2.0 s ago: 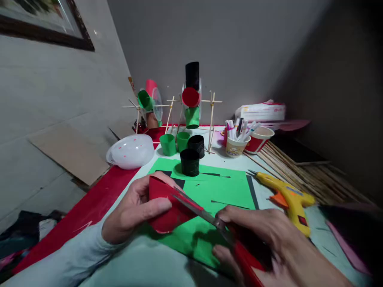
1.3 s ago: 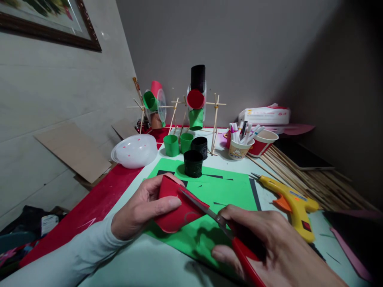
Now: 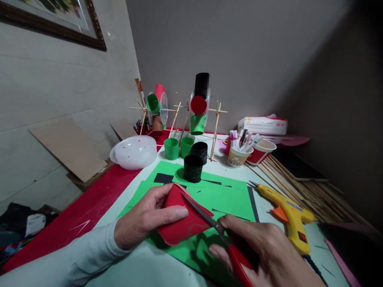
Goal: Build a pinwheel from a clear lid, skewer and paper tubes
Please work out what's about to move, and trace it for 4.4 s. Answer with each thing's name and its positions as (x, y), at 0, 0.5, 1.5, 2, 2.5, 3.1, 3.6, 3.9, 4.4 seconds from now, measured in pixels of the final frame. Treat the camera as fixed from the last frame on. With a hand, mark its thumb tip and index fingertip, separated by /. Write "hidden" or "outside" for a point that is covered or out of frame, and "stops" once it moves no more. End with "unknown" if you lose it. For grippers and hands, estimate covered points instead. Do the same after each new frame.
red paper tube: (181, 218) (185, 224) (187, 231) (187, 235) (189, 238) (192, 224) (179, 199) (189, 202) (199, 211)
red-handled scissors: (221, 230) (221, 233) (219, 234) (217, 235) (214, 234) (247, 204) (238, 193) (242, 197) (242, 197)
left hand: (190, 208)/(189, 205) (198, 217)/(199, 209) (202, 226)/(202, 218) (204, 229)/(202, 219) (207, 238)/(207, 227) (198, 250)/(201, 208) (183, 198)/(190, 185) (201, 222)/(195, 179) (207, 233)/(200, 195)
right hand: (212, 244)/(221, 252) (213, 241)/(217, 250) (202, 254)/(215, 249) (201, 250)/(217, 259) (197, 253)/(214, 256) (230, 206)/(239, 214) (242, 200)/(240, 198) (218, 221)/(210, 189) (208, 241)/(204, 226)

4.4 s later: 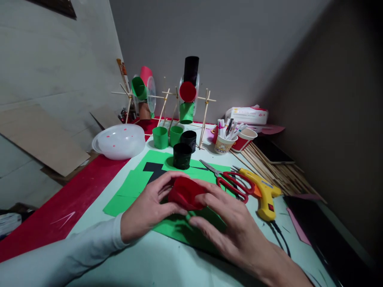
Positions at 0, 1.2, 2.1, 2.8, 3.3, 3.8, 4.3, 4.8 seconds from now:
red paper tube: (188, 194) (200, 188) (192, 195) (200, 177) (201, 175) (202, 149) stops
left hand: (194, 212)/(189, 180) (182, 191)/(184, 174) (197, 217)/(195, 185) (171, 184)/(179, 178) (155, 166)/(160, 167) (159, 172)/(163, 169) (162, 175)/(167, 173) (168, 186)/(173, 180)
right hand: (195, 218)/(192, 206) (212, 196)/(210, 198) (201, 211)/(198, 201) (214, 187)/(201, 179) (211, 177)/(206, 176) (198, 149)/(199, 141) (189, 184)/(188, 172) (189, 192)/(187, 176)

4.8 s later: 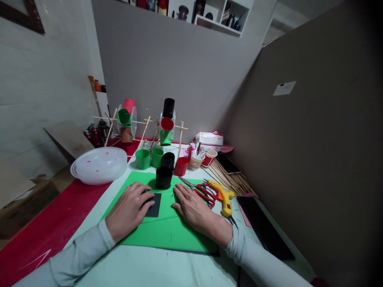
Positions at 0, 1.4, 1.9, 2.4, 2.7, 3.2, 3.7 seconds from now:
red-handled scissors: (200, 191) (200, 191) (197, 190) (205, 217) (205, 217) (215, 219) (218, 214)
thin red paper strip: hidden hidden hidden (214, 256) (208, 245) (222, 262) (232, 224)
left hand: (155, 203)/(158, 198) (141, 212)/(168, 206) (140, 210)/(168, 208) (142, 210)/(169, 208) (144, 209)/(167, 208) (213, 225)/(216, 218) (215, 215)/(214, 210)
right hand: (172, 207)/(169, 193) (181, 264)/(175, 247) (187, 212)/(187, 206) (229, 284)/outside (213, 259)/(213, 267) outside (234, 238)/(235, 236)

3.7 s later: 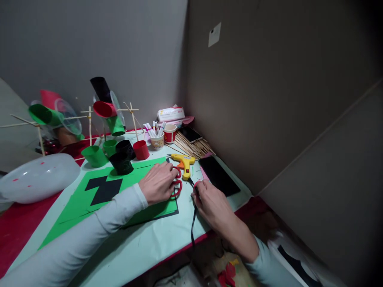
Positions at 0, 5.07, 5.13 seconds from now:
red-handled scissors: (175, 181) (148, 170) (148, 170)
clear plastic lid: (39, 176) (24, 156) (34, 151)
left hand: (173, 182)/(175, 178) outside outside

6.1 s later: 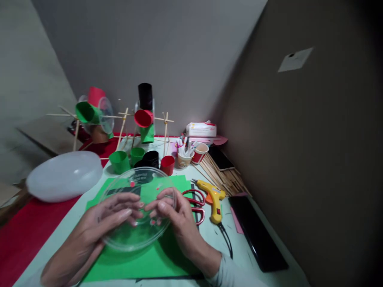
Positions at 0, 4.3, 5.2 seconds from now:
red and white paper cup: (199, 153) (203, 165) (189, 162)
right hand: (159, 200)/(161, 198) (202, 168)/(204, 164) (204, 165)/(205, 158)

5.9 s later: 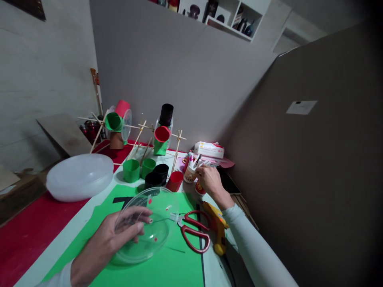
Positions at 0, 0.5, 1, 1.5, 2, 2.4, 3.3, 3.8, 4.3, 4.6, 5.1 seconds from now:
clear plastic lid: (146, 225) (147, 226) (144, 222) (142, 218) (143, 214) (139, 209) (140, 210) (140, 212) (141, 214) (143, 217) (142, 213)
wooden skewer: hidden hidden hidden hidden (212, 186) (247, 168) (189, 237) (189, 245) (177, 238) (178, 241) (183, 239)
left hand: (148, 221)/(151, 215) (148, 221)/(151, 215) (144, 218)/(146, 209) (145, 217)/(146, 206) (141, 216)/(145, 204) (135, 212)/(141, 199) (138, 217)/(142, 204) (137, 223)/(143, 213) (138, 222)/(145, 211) (139, 223)/(147, 212) (140, 210)/(135, 190)
right hand: (194, 177)/(196, 172) (189, 174)/(191, 169) (208, 180)/(211, 175) (209, 197)/(212, 191) (210, 193)/(214, 189) (241, 174)/(241, 169) (185, 242)/(176, 231) (186, 248)/(176, 235) (182, 241)/(175, 249) (179, 242)/(176, 257) (184, 244)/(182, 262)

